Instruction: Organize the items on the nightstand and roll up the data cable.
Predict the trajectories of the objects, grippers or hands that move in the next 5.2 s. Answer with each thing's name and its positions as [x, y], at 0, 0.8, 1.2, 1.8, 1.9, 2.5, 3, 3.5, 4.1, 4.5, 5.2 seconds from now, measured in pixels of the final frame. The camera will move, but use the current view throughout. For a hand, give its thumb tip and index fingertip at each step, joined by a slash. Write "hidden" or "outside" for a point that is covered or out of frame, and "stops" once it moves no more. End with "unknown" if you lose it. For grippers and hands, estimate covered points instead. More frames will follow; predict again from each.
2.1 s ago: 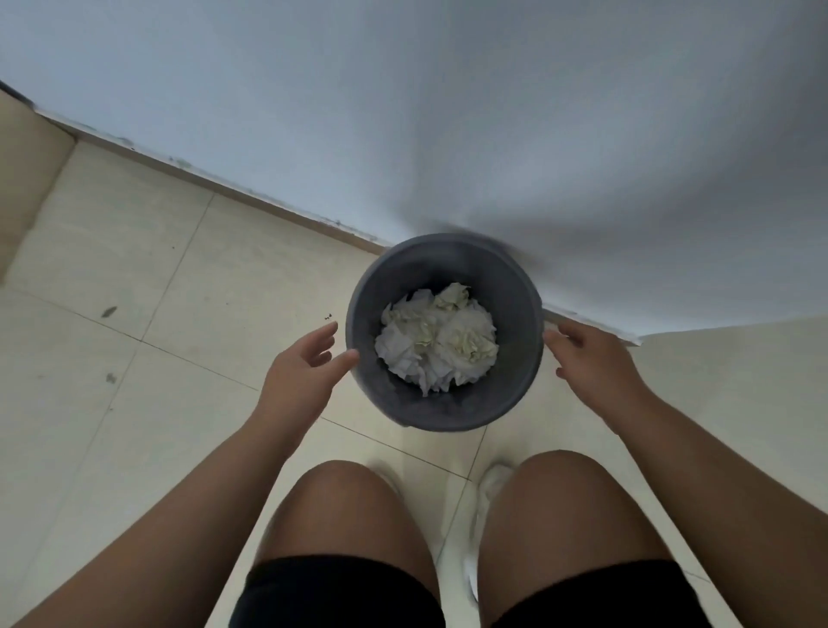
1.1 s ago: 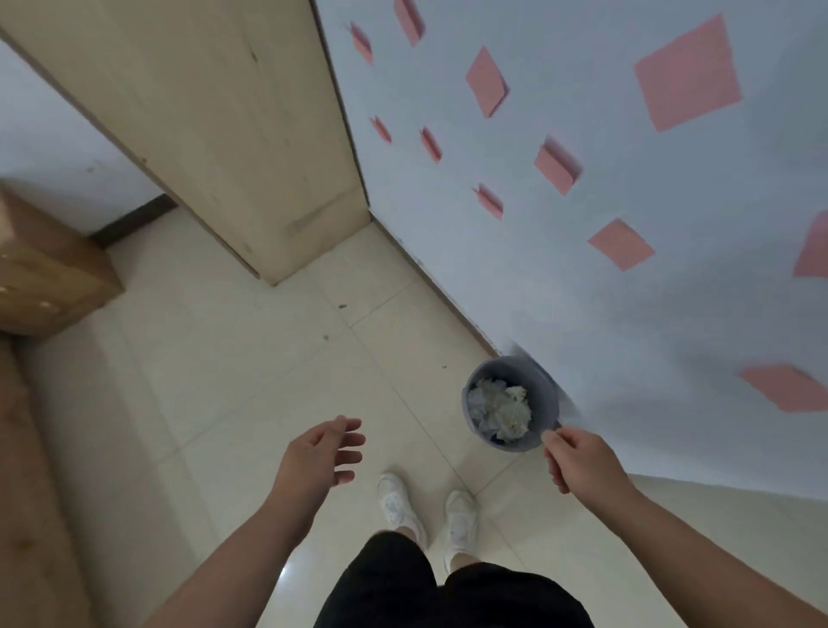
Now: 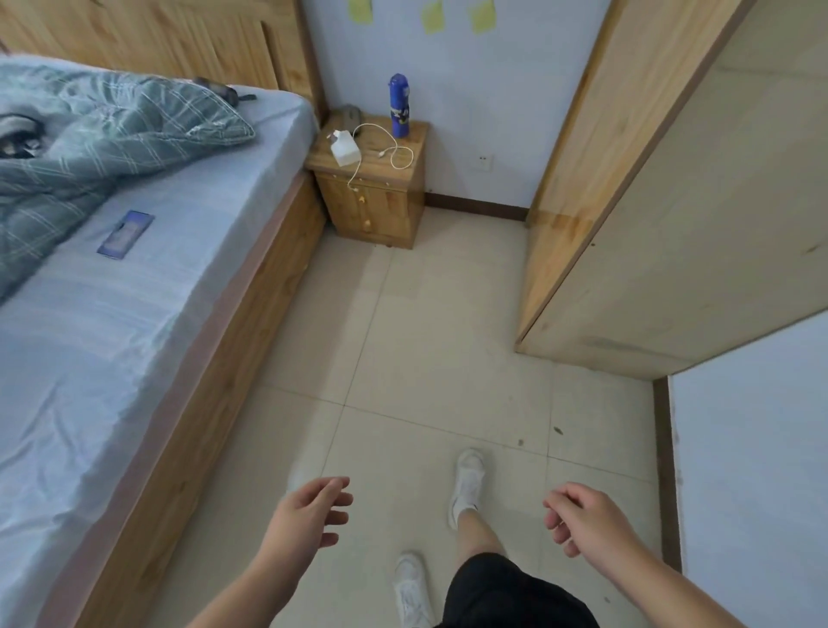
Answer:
white tissue pack: [344, 149] [344, 149] [344, 149] [344, 149] [344, 149] [344, 149] [342, 145] [327, 131] [337, 108] stops
gray-brown glasses case: [349, 119] [349, 119] [349, 119] [349, 119] [349, 119] [349, 119] [349, 119] [345, 107] [359, 105] [346, 93] [348, 59]
left hand: [339, 485]/[350, 487] [324, 249]/[332, 252] [314, 119]/[322, 123] [300, 118]/[308, 118] [295, 118]/[303, 118] [317, 103]/[323, 104] [359, 142]/[330, 129] [339, 137]/[315, 114] [341, 117]/[331, 102] [340, 116]/[331, 103] [351, 141]/[350, 142]
right hand: [551, 503]/[546, 517] [466, 204]/[465, 211] [473, 166]/[470, 173] [426, 67]/[426, 73] [416, 62]/[416, 68] [393, 99]/[390, 100] [358, 119]/[361, 118] [339, 125]/[353, 105] [357, 124]/[374, 113] [341, 117]/[361, 111] [384, 125]/[387, 121]

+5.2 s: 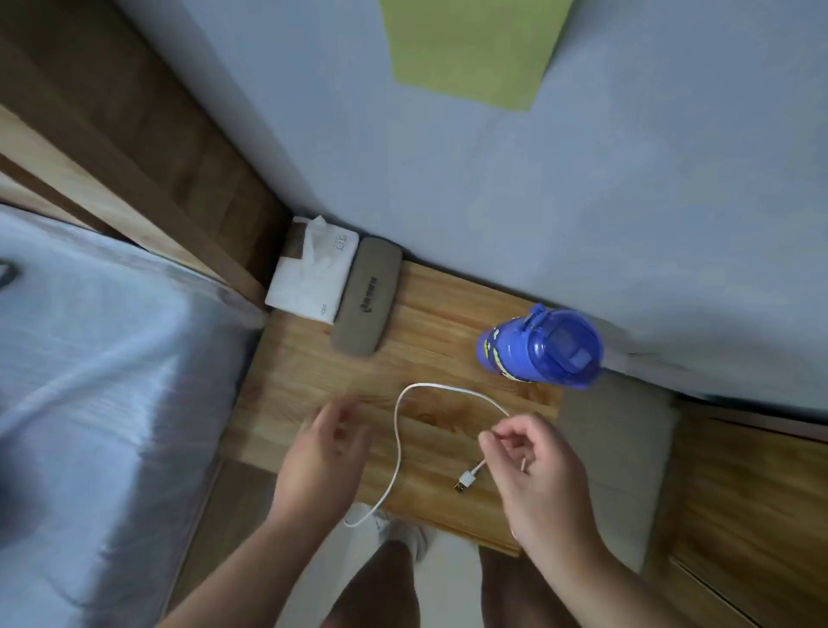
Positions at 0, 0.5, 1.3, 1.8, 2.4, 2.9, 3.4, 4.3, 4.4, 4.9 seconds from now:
blue water bottle: [540, 348] [520, 316] [451, 283] [461, 284] stops
white data cable: [440, 387] [477, 397] [462, 387] [485, 390] hidden hidden hidden hidden hidden hidden
left hand: [364, 428]/[359, 401] [394, 485]/[387, 467] [404, 472]/[397, 466] [433, 474]/[430, 484] unknown
right hand: [479, 438]/[493, 438] [472, 342]/[490, 330] [426, 343]/[458, 289] [501, 425]/[500, 441] unknown

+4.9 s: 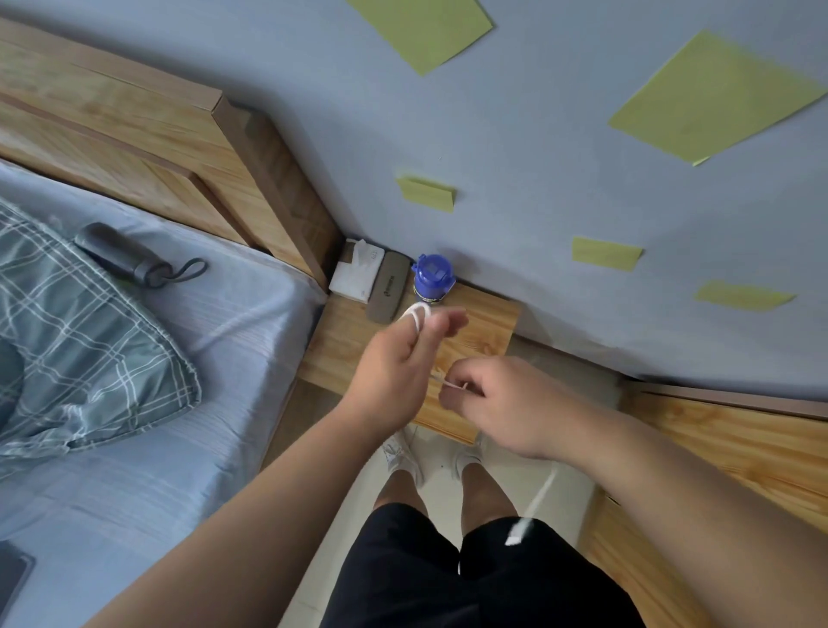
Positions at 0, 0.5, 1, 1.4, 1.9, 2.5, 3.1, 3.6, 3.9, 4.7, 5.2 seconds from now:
white data cable: [433, 347] [458, 363] [437, 375] [463, 384] [475, 386] [473, 387] [474, 390] [463, 391] [464, 391] [479, 390] [466, 370]
left hand: [435, 312]/[461, 321] [430, 306]/[434, 360] [444, 346]/[454, 385] [437, 323]/[442, 407] [460, 349]/[428, 394] [470, 342]/[454, 382] [450, 339]/[458, 381] [442, 351]/[443, 384] [448, 363]/[441, 394] [470, 358]/[483, 338] [452, 337]/[461, 345]
right hand: [438, 387]/[460, 404] [444, 342]/[444, 371] [467, 395]/[485, 417] [464, 340]/[466, 358] [459, 375]/[447, 364] [478, 370]/[461, 364] [471, 361]/[458, 371] [464, 385]/[458, 370] [469, 380]/[473, 356] [490, 377]/[464, 347] [481, 380]/[475, 367]

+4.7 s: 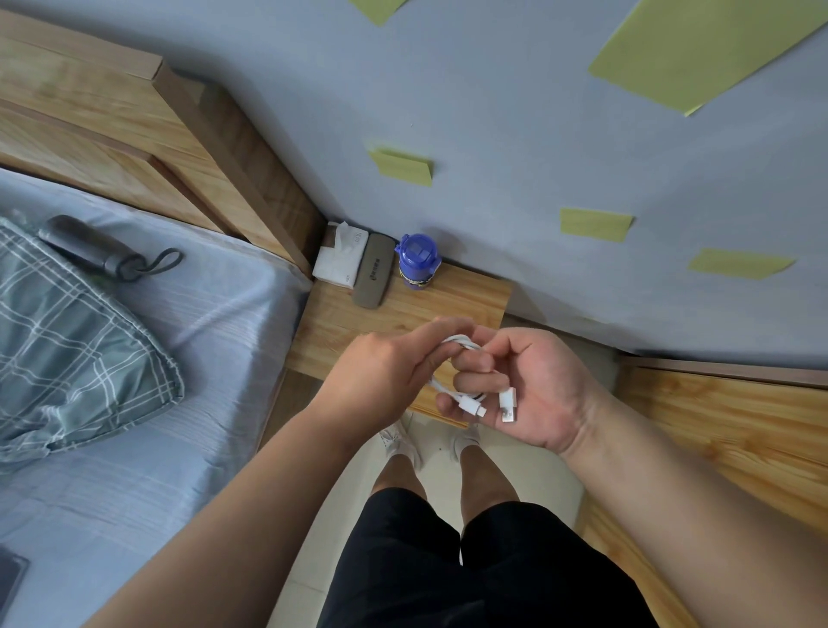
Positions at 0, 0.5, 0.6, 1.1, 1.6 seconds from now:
white data cable: [461, 374] [449, 353] [454, 350] [443, 302] [441, 298]
left hand: [450, 341]/[465, 319] [435, 319]/[444, 327] [437, 324]/[439, 329] [431, 309]/[436, 307] [411, 313]/[412, 309]
right hand: [472, 360]/[443, 330] [465, 364]/[459, 350] [464, 360]/[462, 350] [445, 313]/[443, 314] [459, 311]/[464, 320]

